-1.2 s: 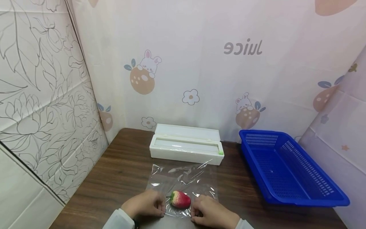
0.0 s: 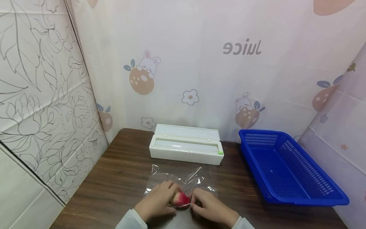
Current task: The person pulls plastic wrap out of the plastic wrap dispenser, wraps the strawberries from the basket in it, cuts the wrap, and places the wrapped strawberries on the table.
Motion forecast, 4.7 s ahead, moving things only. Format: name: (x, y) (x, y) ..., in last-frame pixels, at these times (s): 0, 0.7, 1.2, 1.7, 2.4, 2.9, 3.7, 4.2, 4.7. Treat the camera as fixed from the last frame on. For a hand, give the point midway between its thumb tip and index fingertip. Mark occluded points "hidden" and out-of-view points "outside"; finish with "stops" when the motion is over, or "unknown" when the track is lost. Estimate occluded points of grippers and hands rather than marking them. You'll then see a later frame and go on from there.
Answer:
red strawberry: (181, 198) (181, 199) (182, 197) (181, 196) (180, 193) (181, 189) (183, 185) (183, 183) (182, 179)
clear plastic wrap sheet: (183, 181) (183, 180) (183, 178) (184, 177) (183, 175) (184, 173) (185, 171) (185, 170) (185, 168)
left hand: (185, 204) (184, 196) (186, 193) (185, 191) (181, 186) (183, 187) (186, 185) (187, 183) (185, 179)
right hand: (197, 206) (202, 200) (195, 199) (189, 200) (184, 196) (184, 191) (190, 186) (194, 185) (187, 183)

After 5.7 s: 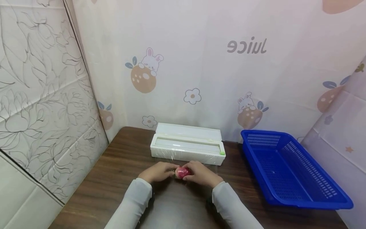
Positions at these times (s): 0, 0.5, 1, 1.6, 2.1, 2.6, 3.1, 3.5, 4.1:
red strawberry: (183, 172) (183, 170) (184, 168) stops
left hand: (182, 172) (186, 169) (186, 168) (187, 164) (186, 163) (185, 164) (185, 164) (177, 155) (162, 142)
right hand: (188, 175) (188, 172) (189, 170) (191, 167) (191, 167) (192, 167) (192, 167) (194, 167) (197, 167)

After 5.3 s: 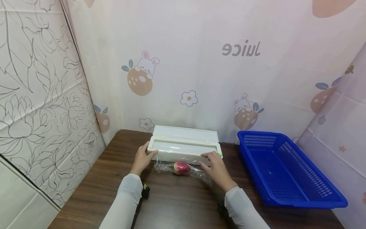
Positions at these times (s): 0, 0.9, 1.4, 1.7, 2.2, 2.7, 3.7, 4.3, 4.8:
green slide cutter: (220, 155) (220, 155) (219, 155) (218, 155) (217, 154) (214, 154) (212, 154) stops
right hand: (207, 159) (219, 154) (220, 156) (220, 157) (220, 157) (219, 156) (214, 156) stops

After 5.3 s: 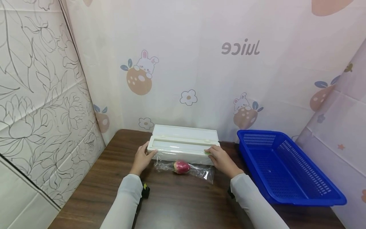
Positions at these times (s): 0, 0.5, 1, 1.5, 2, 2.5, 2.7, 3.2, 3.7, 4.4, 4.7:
green slide cutter: (208, 153) (206, 153) (206, 152) (204, 152) (204, 152) (203, 152) (202, 152) (200, 152) stops
right hand: (213, 155) (212, 154) (211, 153) (208, 154) (209, 154) (208, 154) (207, 153) (206, 153) (204, 153) (202, 154) (201, 154)

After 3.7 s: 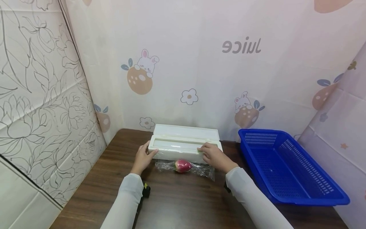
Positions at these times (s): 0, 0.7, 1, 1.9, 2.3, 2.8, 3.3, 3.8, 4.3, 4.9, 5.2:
green slide cutter: (200, 151) (199, 151) (199, 151) (195, 151) (192, 151) (191, 151) (191, 150) (189, 151) (188, 150) (186, 150) (185, 151)
right hand: (205, 153) (203, 153) (202, 154) (200, 153) (198, 152) (197, 152) (195, 151) (192, 150) (192, 151) stops

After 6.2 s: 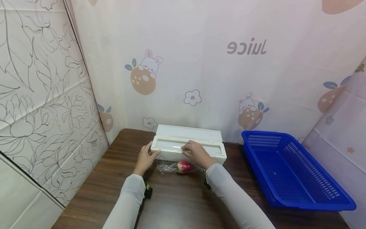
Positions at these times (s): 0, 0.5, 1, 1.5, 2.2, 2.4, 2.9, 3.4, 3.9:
green slide cutter: (184, 151) (181, 150) (180, 150) (177, 150) (175, 150) (174, 150) (172, 149) (170, 149) (169, 149)
right hand: (187, 151) (185, 151) (185, 151) (183, 151) (178, 150) (178, 151) (176, 150) (175, 150) (173, 149)

